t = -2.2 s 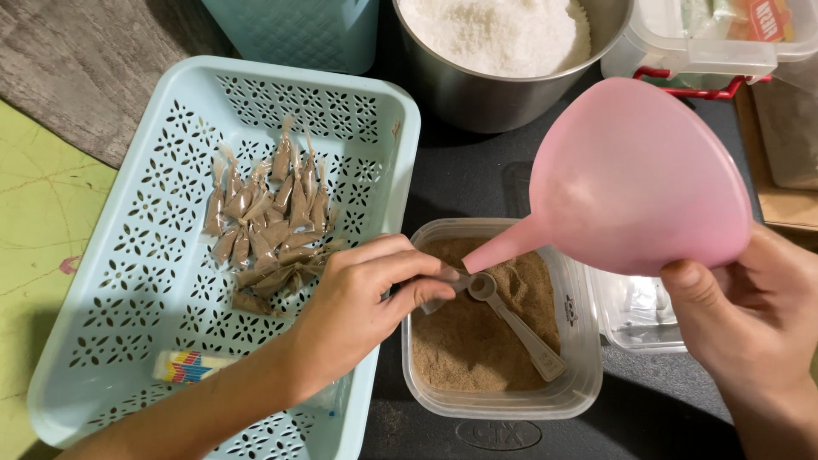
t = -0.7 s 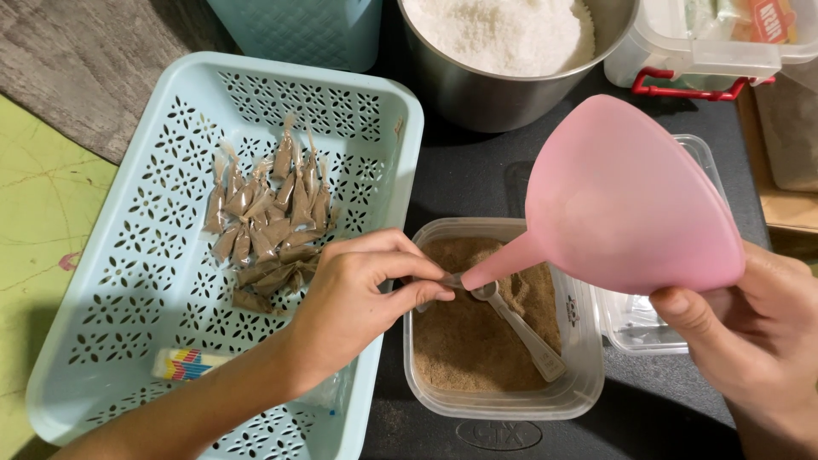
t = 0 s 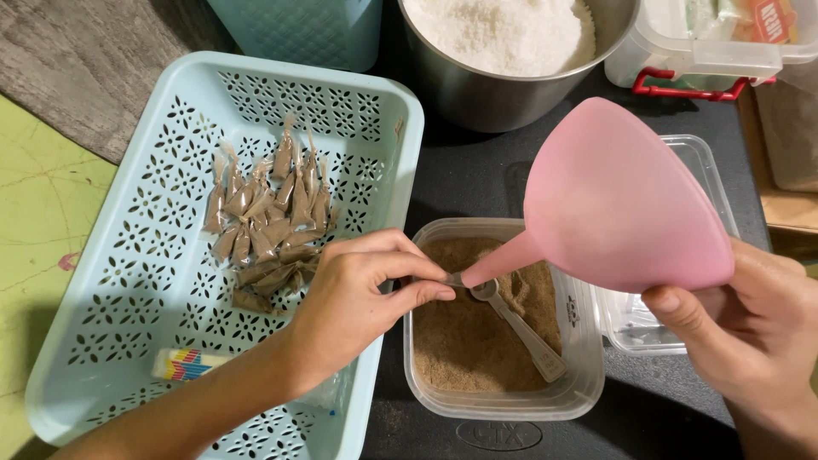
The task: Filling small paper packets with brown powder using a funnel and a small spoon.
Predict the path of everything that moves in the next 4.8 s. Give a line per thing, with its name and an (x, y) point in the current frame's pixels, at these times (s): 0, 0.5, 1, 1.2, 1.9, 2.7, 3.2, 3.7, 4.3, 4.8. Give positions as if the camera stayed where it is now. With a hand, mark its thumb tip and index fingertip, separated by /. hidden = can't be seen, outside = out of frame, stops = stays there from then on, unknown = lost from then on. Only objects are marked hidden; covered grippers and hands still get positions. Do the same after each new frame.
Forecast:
pink plastic funnel: (613, 204) (589, 214) (582, 212) (576, 197) (414, 269) (397, 289) stops
small metal measuring spoon: (514, 325) (514, 325) (514, 325) (514, 325) (513, 323) (512, 322) (510, 322) (509, 323) (543, 283) (521, 285)
small narrow clear packet: (451, 281) (427, 282) (421, 278) (408, 259) hidden hidden hidden hidden hidden hidden
left hand: (455, 296)/(452, 276) (457, 298)/(449, 268) (462, 307)/(455, 247) (421, 281)/(418, 248) (344, 304)/(340, 285) (330, 306)/(327, 277) (327, 296)/(328, 281) (322, 295)/(329, 284) (331, 299)/(333, 282) (324, 294)/(329, 278)
right hand: (654, 288)/(682, 307) (624, 302)/(647, 301) (618, 312)/(635, 298) (618, 297)/(630, 301) (427, 414)/(426, 357) (538, 376)/(569, 337) (550, 343)/(571, 349) (546, 339)/(567, 348) (588, 258)/(582, 258) (587, 292)/(538, 289)

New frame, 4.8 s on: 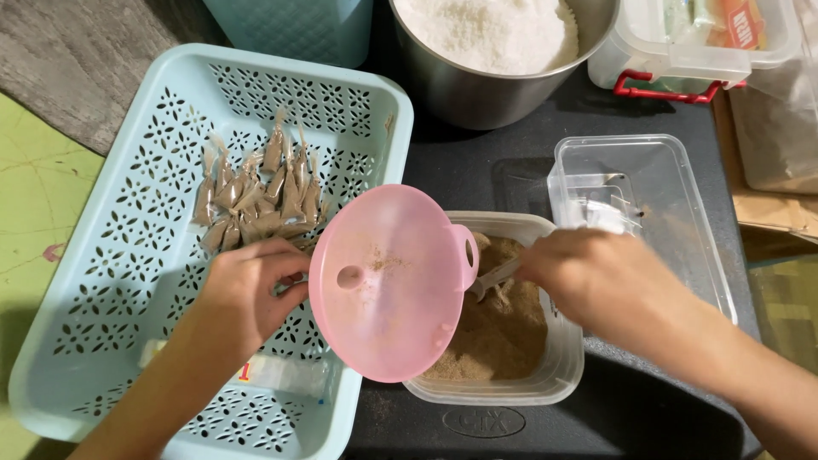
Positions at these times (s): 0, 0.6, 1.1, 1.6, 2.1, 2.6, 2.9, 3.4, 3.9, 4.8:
small metal measuring spoon: (504, 273) (503, 280) (499, 286) (495, 292) (557, 257) (468, 245) (384, 253) (389, 274) (383, 269) hidden
right hand: (566, 280)/(520, 277) (546, 268)/(515, 260) (528, 276)/(487, 254) (510, 298)/(493, 281) (566, 262)/(542, 253) (497, 253)/(457, 222) (431, 230)/(390, 233) (421, 257)/(410, 259) (416, 251)/(408, 262) (534, 258)/(505, 246)

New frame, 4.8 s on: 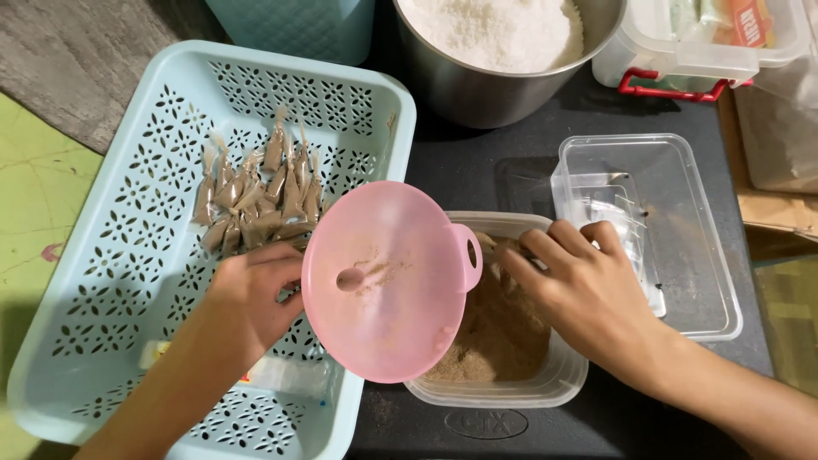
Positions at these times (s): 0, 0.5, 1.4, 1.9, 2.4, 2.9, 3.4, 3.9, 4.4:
small metal measuring spoon: hidden hidden (548, 250) (526, 248) (382, 256) (410, 264) (403, 252) (396, 265) (390, 275)
left hand: (309, 287)/(321, 280) (308, 286)/(320, 278) (300, 291)/(314, 280) (304, 290)/(316, 278) (309, 283)/(324, 279) (308, 285)/(321, 289) (272, 293)/(305, 309) (313, 287)/(323, 284) (314, 288)/(321, 285)
right hand: (536, 258)/(507, 247) (506, 286)/(472, 279) (565, 259)/(545, 240) (543, 262)/(518, 237) (413, 239)/(400, 242) (441, 265)/(432, 264) (432, 255)/(415, 247) (441, 280)/(422, 268) (438, 285)/(407, 274)

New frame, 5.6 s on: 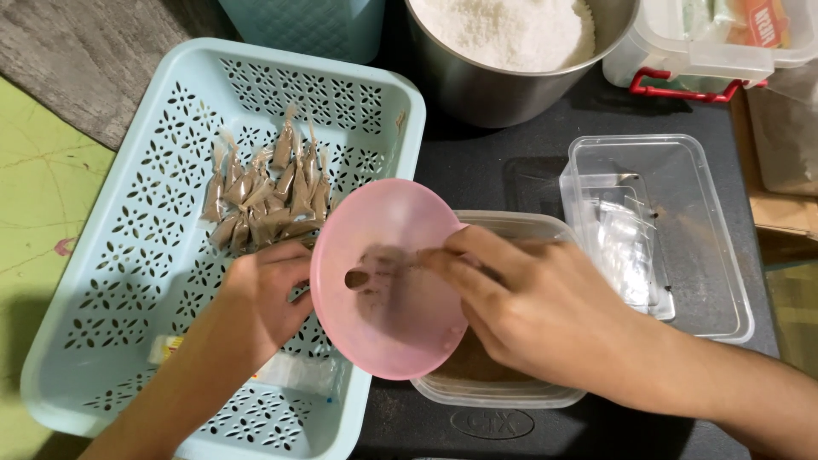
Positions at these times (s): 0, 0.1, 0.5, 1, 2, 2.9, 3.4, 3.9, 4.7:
small metal measuring spoon: (404, 261) (396, 268) (392, 252) (413, 292) hidden (562, 258) (509, 256) (376, 270) (431, 254)
left hand: (322, 287)/(328, 286) (317, 289)/(325, 281) (323, 287)/(329, 281) (309, 289)/(327, 280) (309, 298)/(321, 282) (306, 299)/(318, 291) (312, 299)/(324, 285) (309, 296)/(328, 288) (325, 294)/(335, 285)
right hand: (475, 276)/(429, 254) (478, 291)/(410, 259) (489, 285)/(414, 245) (452, 307)/(432, 294) (539, 284)/(507, 256) (578, 264)/(553, 249) (540, 263)/(500, 245) (419, 251)/(398, 254) (459, 266)/(439, 253)

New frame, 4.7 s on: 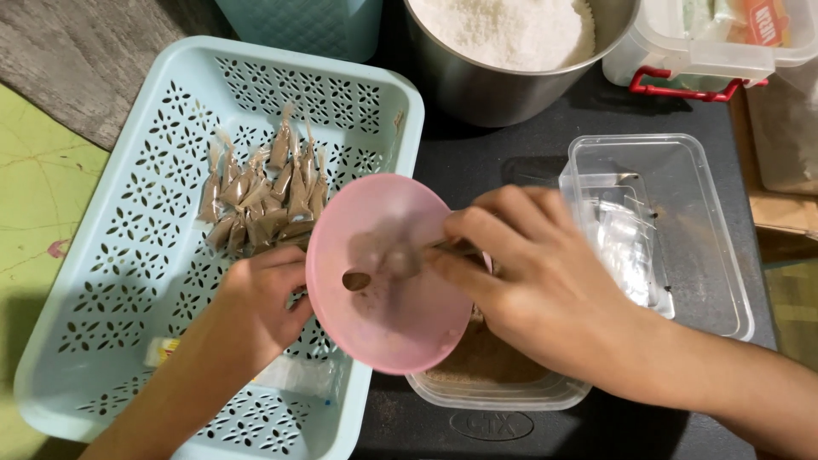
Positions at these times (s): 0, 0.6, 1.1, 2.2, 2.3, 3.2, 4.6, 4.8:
pink plastic funnel: (387, 275) (385, 232) (395, 86) (481, 151) (530, 201) (415, 120) (442, 128) (435, 124)
small metal measuring spoon: (428, 253) (544, 255) (518, 278) stops
small narrow clear packet: hidden hidden (415, 270) hidden hidden (469, 270) (470, 276) (470, 278)
left hand: (322, 294)/(332, 284) (345, 324)/(342, 315) (412, 253)/(423, 232) (472, 268)/(476, 266) (468, 272)/(476, 270) (465, 251)/(470, 244) (469, 262)/(473, 261) (468, 256)/(475, 254)
right hand: (457, 264)/(437, 252) (614, 249)/(555, 245) (444, 310)/(430, 236) (527, 200)/(471, 177) (526, 203)/(471, 184) (476, 285)/(458, 216) (518, 225)/(459, 189) (515, 231)/(464, 197)

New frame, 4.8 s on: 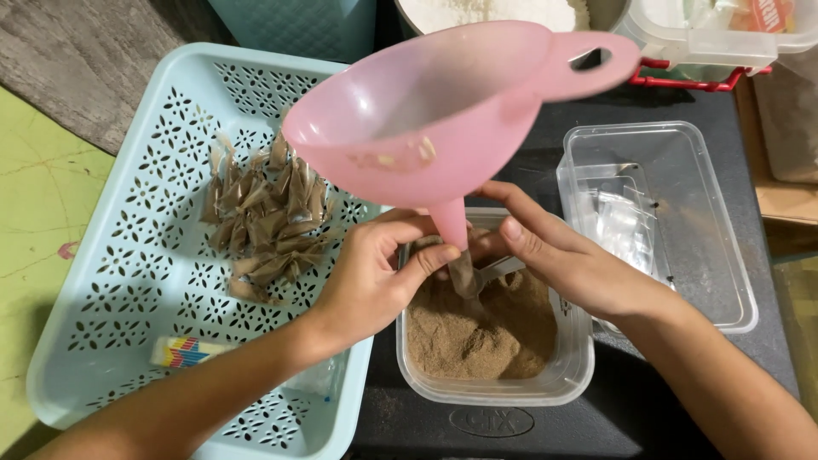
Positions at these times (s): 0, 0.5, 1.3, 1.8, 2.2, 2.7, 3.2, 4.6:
pink plastic funnel: (424, 121) (411, 113) (422, 112) (570, 121) (521, 168) (521, 168) (546, 149) (522, 220)
left hand: (460, 253)/(468, 251) (455, 244)/(466, 232) (452, 245)/(461, 238) (459, 274)/(469, 277) (475, 286)/(479, 278) (473, 277)/(478, 262) (465, 277)/(467, 261) (456, 285)/(460, 249)
right hand: (505, 226)/(456, 193) (468, 308)/(449, 205) (500, 238)/(529, 124) (557, 230)/(594, 124) (506, 261)/(492, 229) (550, 180)/(539, 171) (576, 190)/(575, 176) (475, 284)/(484, 269)

